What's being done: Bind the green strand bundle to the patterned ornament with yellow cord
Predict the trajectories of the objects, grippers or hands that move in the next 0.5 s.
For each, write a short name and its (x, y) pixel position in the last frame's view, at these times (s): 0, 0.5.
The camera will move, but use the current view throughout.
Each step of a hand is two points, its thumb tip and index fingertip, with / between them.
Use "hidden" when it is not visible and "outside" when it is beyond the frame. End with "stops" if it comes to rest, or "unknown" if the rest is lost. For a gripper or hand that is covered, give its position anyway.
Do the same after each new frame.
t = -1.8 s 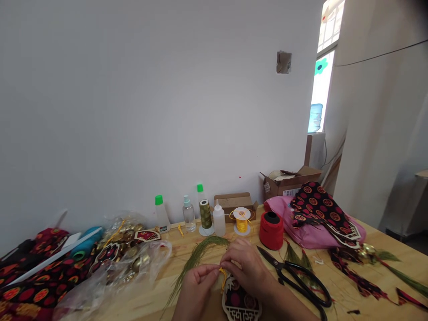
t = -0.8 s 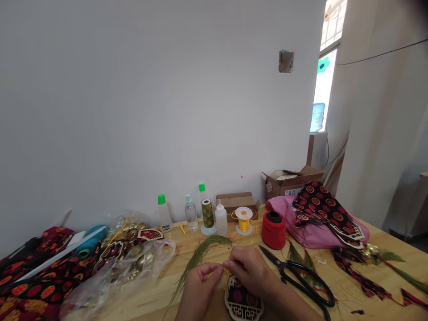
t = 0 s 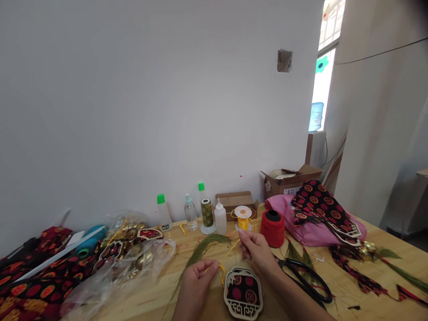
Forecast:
right hand: (240, 229)/(240, 246) (223, 262)/(222, 266)

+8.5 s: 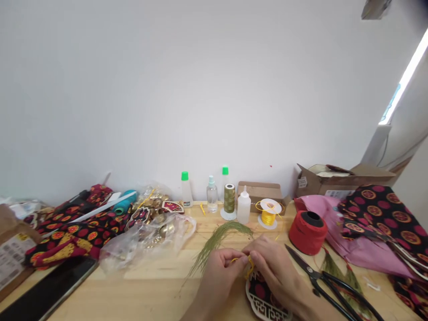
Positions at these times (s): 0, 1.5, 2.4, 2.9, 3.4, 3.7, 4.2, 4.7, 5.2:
patterned ornament with wooden frame: (267, 296) (269, 289) (266, 298) (269, 297) (269, 297) (270, 293) (272, 296) (273, 297) (270, 307)
left hand: (249, 257)/(254, 261) (251, 257)/(255, 261) (247, 256)/(249, 260) (243, 253)/(245, 255) (243, 254)/(246, 252) (245, 257)/(246, 262) (248, 259)/(250, 266) (248, 259)/(252, 269) (247, 262)/(247, 275)
right hand: (253, 251)/(246, 259) (254, 246)/(255, 260) (247, 262)/(239, 258) (257, 274)/(255, 285) (260, 269)/(254, 275) (265, 254)/(262, 261) (265, 250)/(256, 250) (265, 255)/(252, 252) (244, 276)/(237, 263)

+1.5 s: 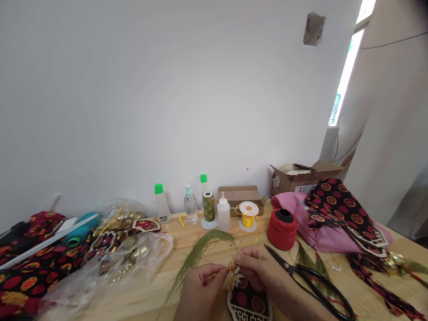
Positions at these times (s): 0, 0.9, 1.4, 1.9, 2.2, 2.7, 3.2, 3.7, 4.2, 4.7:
patterned ornament with wooden frame: (249, 300) (248, 309) (250, 308) (250, 308) (250, 304) (252, 307) (253, 308) (252, 319) (251, 317) (250, 315)
yellow cord piece: (230, 267) (225, 272) (227, 275) (229, 274) (229, 272) (233, 278) (232, 275) (226, 271) stops
left hand: (230, 269)/(236, 272) (226, 268)/(230, 272) (223, 266)/(226, 267) (223, 266)/(227, 264) (225, 270)/(227, 275) (228, 272)/(231, 278) (228, 272)/(232, 281) (227, 275)/(228, 289) (230, 276)/(233, 281) (225, 267)/(226, 284)
right hand: (233, 256)/(234, 271) (227, 274)/(220, 271) (236, 286)/(236, 298) (240, 280)/(234, 288) (243, 263)/(241, 271) (243, 259)/(235, 261) (243, 264)/(231, 263) (225, 291)/(217, 278) (228, 285)/(219, 274) (227, 277)/(218, 268)

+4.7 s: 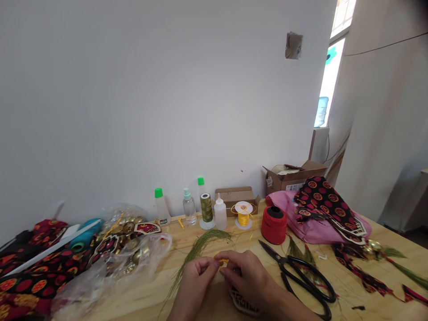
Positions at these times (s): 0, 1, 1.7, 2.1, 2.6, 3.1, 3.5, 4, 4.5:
left hand: (222, 260)/(224, 275) (224, 261)/(218, 286) (220, 260)/(221, 277) (219, 260)/(219, 276) (222, 261)/(222, 277) (223, 261)/(216, 281) (222, 262)/(225, 271) (224, 265)/(227, 275) (223, 262)/(227, 261)
right hand: (224, 269)/(216, 262) (227, 267)/(221, 268) (228, 266)/(221, 271) (228, 266)/(221, 266) (229, 264)/(226, 263) (229, 264)/(224, 263) (227, 271)/(219, 267) (225, 259)/(222, 267) (227, 258)/(225, 263)

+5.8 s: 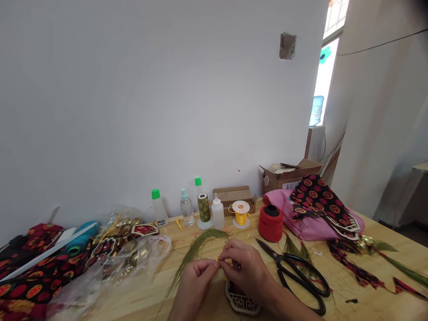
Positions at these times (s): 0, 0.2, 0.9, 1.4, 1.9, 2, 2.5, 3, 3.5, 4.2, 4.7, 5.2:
left hand: (224, 262)/(224, 278) (222, 258)/(225, 269) (220, 261)/(222, 256) (226, 266)/(226, 263) (225, 267)/(221, 272) (224, 266)/(221, 270) (224, 264)/(225, 268) (221, 261)/(226, 262) (221, 262)/(224, 262) (223, 262)/(227, 265) (222, 264)/(222, 262) (223, 263)/(224, 262)
right hand: (225, 263)/(217, 265) (225, 257)/(221, 261) (230, 237)/(230, 243) (228, 240)/(228, 246) (232, 236)/(233, 243) (231, 239)/(232, 245) (226, 261)/(220, 265) (226, 259)/(221, 264) (228, 253)/(224, 262) (228, 260)/(225, 266) (227, 261)/(224, 267) (228, 255)/(226, 263)

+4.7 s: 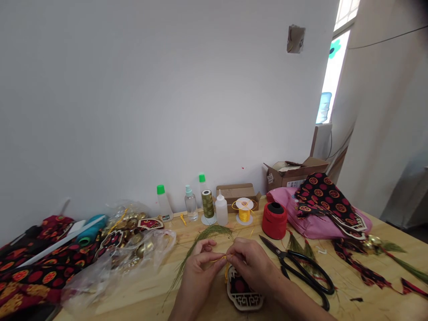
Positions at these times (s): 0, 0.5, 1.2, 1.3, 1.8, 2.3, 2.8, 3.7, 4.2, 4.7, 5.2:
right hand: (231, 256)/(228, 262) (231, 250)/(230, 258) (236, 238)/(237, 248) (232, 245)/(230, 253) (221, 261)/(223, 245) (222, 262)/(224, 254) (226, 250)/(229, 258) (223, 256)/(223, 256) (224, 256)/(221, 256) (226, 255)/(222, 254) (226, 256)/(224, 259)

